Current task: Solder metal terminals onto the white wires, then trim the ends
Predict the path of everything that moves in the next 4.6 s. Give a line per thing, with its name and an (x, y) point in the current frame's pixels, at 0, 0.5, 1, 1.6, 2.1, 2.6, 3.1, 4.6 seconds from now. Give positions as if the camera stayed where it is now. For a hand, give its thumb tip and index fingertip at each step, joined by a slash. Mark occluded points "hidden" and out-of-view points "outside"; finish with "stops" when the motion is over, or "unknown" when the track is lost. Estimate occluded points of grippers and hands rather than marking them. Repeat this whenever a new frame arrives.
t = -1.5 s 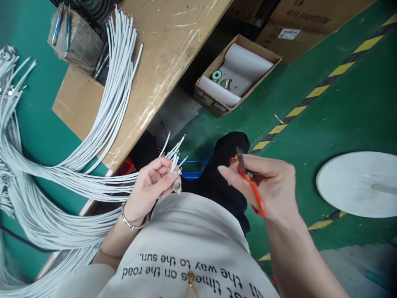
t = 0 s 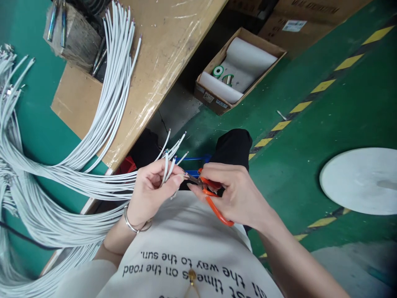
orange-handled scissors: (208, 190) (210, 192) (209, 192) (223, 171) (211, 175) (215, 177) (221, 178) (206, 178)
left hand: (185, 174)/(182, 178) (187, 175)/(183, 180) (186, 174)/(184, 179) (178, 167)/(174, 172) (185, 170)/(176, 177) (187, 172)/(178, 176) (190, 179)/(182, 182) (176, 162)/(172, 171)
right hand: (193, 183)/(222, 194) (193, 185)/(224, 198) (197, 185)/(223, 197) (196, 164)/(196, 172) (187, 170)/(181, 165) (189, 170)/(182, 170) (191, 176)/(193, 186) (181, 169)/(175, 170)

